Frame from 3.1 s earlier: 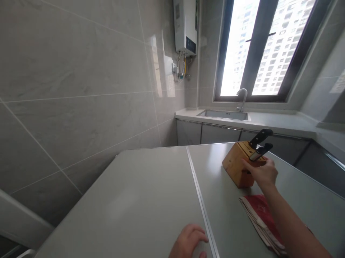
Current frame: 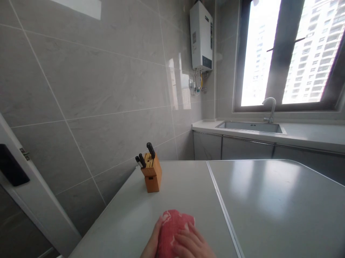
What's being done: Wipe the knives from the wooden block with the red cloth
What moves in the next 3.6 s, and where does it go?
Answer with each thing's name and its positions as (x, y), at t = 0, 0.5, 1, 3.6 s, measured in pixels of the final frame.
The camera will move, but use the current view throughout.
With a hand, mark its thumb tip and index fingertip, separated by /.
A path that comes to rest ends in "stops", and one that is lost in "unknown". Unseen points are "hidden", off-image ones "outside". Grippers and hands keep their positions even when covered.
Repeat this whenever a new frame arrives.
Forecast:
wooden knife block: (153, 174) (153, 174) (153, 174) (195, 169)
red patterned cloth: (175, 231) (132, 228) (127, 224) (140, 223)
knife with black and steel handle: (138, 160) (138, 160) (138, 160) (177, 150)
left hand: (166, 221)/(173, 222) (125, 212)/(121, 204) (142, 214)/(134, 205) (203, 165)/(191, 160)
right hand: (182, 257)/(175, 245) (216, 233)/(208, 228) unknown

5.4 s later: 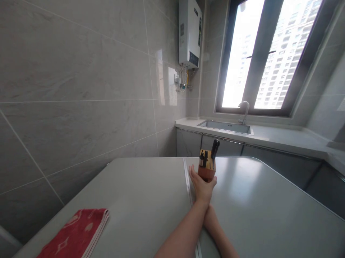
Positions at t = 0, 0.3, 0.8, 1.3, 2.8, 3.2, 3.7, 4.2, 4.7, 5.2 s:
wooden knife block: (207, 167) (206, 174) stops
red patterned cloth: (78, 234) (78, 234) (77, 242) (103, 222) (186, 241) (184, 242) (180, 243) stops
left hand: (212, 177)/(194, 165) (162, 182)/(152, 170) (78, 221)/(70, 218) (97, 208)/(103, 200) (189, 220)/(190, 213) (183, 210)/(185, 212) (182, 213)/(186, 218) (181, 210)/(184, 219) (179, 208)/(184, 218) (178, 208)/(184, 218)

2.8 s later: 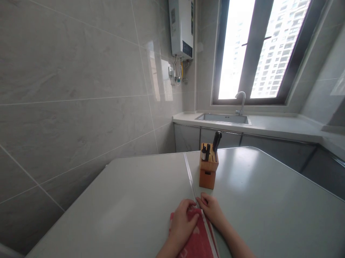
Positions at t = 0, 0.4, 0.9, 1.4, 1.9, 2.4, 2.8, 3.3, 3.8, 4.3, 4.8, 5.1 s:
knife with black and steel handle: (204, 152) (204, 152) (204, 152) (204, 152) (204, 152) (204, 152) (205, 151) (211, 139) (194, 166) (175, 182) (169, 188) (170, 189)
left hand: (196, 214)/(197, 207) (189, 205)/(191, 207) (189, 209)/(194, 213) (188, 206)/(192, 214) (185, 204)/(191, 213) (184, 204)/(191, 213) (184, 204)/(190, 213) (183, 203)/(190, 213) (183, 203)/(188, 212) (180, 200)/(186, 200) (176, 195)/(179, 201) (177, 196)/(178, 202)
right hand: (198, 198)/(206, 205) (198, 200)/(206, 206) (198, 200)/(206, 207) (198, 200)/(206, 207) (198, 198)/(205, 207) (202, 151)/(206, 138) (201, 147)/(204, 144) (208, 134)/(210, 127) (212, 176)/(215, 170) (191, 195)/(192, 194) (183, 206)/(185, 204) (183, 207)/(185, 204)

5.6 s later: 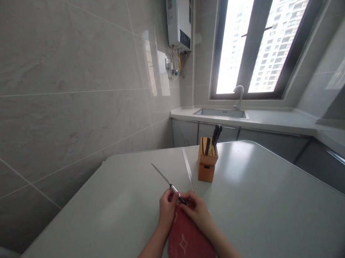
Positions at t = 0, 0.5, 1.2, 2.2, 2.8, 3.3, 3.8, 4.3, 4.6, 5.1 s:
red patterned cloth: (189, 233) (189, 231) (193, 196) (193, 195) (206, 189) (213, 188) (215, 188) stops
knife with black and steel handle: (170, 185) (165, 182) (182, 183) (199, 183) (196, 189) (193, 188) (192, 187) stops
left hand: (178, 191)/(179, 195) (173, 190)/(175, 194) (184, 200)/(186, 205) (192, 205)/(196, 213) (185, 198)/(185, 202) (181, 192)/(179, 192) (179, 192)/(176, 192) stops
right hand: (182, 205)/(181, 200) (188, 212)/(193, 204) (201, 186)/(203, 189) (194, 192)/(197, 183) (210, 181)/(213, 178) (219, 179)/(221, 175) (222, 179)/(225, 177) stops

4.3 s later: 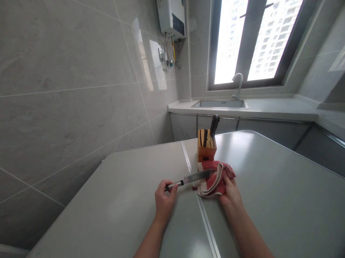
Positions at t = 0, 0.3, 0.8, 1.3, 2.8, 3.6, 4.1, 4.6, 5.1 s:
red patterned cloth: (215, 179) (215, 179) (216, 179) (214, 179) (192, 200) (193, 198) (191, 198) (191, 198) (196, 194)
knife with black and steel handle: (190, 179) (190, 179) (190, 180) (188, 175) (202, 180) (201, 178) (200, 178) (202, 180) (205, 175)
left hand: (176, 186)/(174, 186) (176, 185)/(174, 186) (177, 186)/(175, 186) (174, 185)/(172, 184) (189, 196)/(190, 188) (188, 195)/(191, 193) (189, 195)/(190, 188) (189, 195)/(190, 192) (185, 191)/(184, 197)
right hand: (222, 170)/(225, 169) (221, 170)/(225, 169) (221, 170)/(225, 168) (224, 169)/(225, 167) (191, 187)/(189, 183) (193, 187)/(195, 182) (190, 190)/(189, 185) (192, 188)/(190, 186) (198, 180)/(197, 178)

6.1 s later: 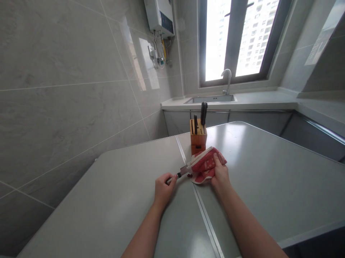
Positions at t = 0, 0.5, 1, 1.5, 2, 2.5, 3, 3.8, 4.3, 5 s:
red patterned cloth: (206, 166) (193, 169) (186, 180) (186, 179) (185, 177) (183, 180) (183, 178) (183, 179) (183, 182) (185, 178)
knife with black and steel handle: (187, 169) (179, 158) (188, 158) (193, 160) (193, 156) (187, 154) (190, 156) (192, 156) (195, 157) (195, 157)
left hand: (176, 176)/(173, 185) (170, 172)/(171, 179) (178, 177)/(180, 180) (181, 178)/(184, 178) (174, 174)/(176, 179) (171, 173)/(174, 178) (173, 173)/(175, 180) (173, 174)/(176, 178) (181, 178)/(185, 173) (180, 177)/(184, 179)
right hand: (214, 153)/(215, 154) (199, 157)/(197, 157) (186, 167)/(185, 164) (184, 169)/(184, 165) (188, 166)/(185, 164) (186, 168)/(181, 166) (187, 167)/(184, 166) (187, 167)/(183, 167) (181, 174)/(182, 168) (189, 164)/(186, 163)

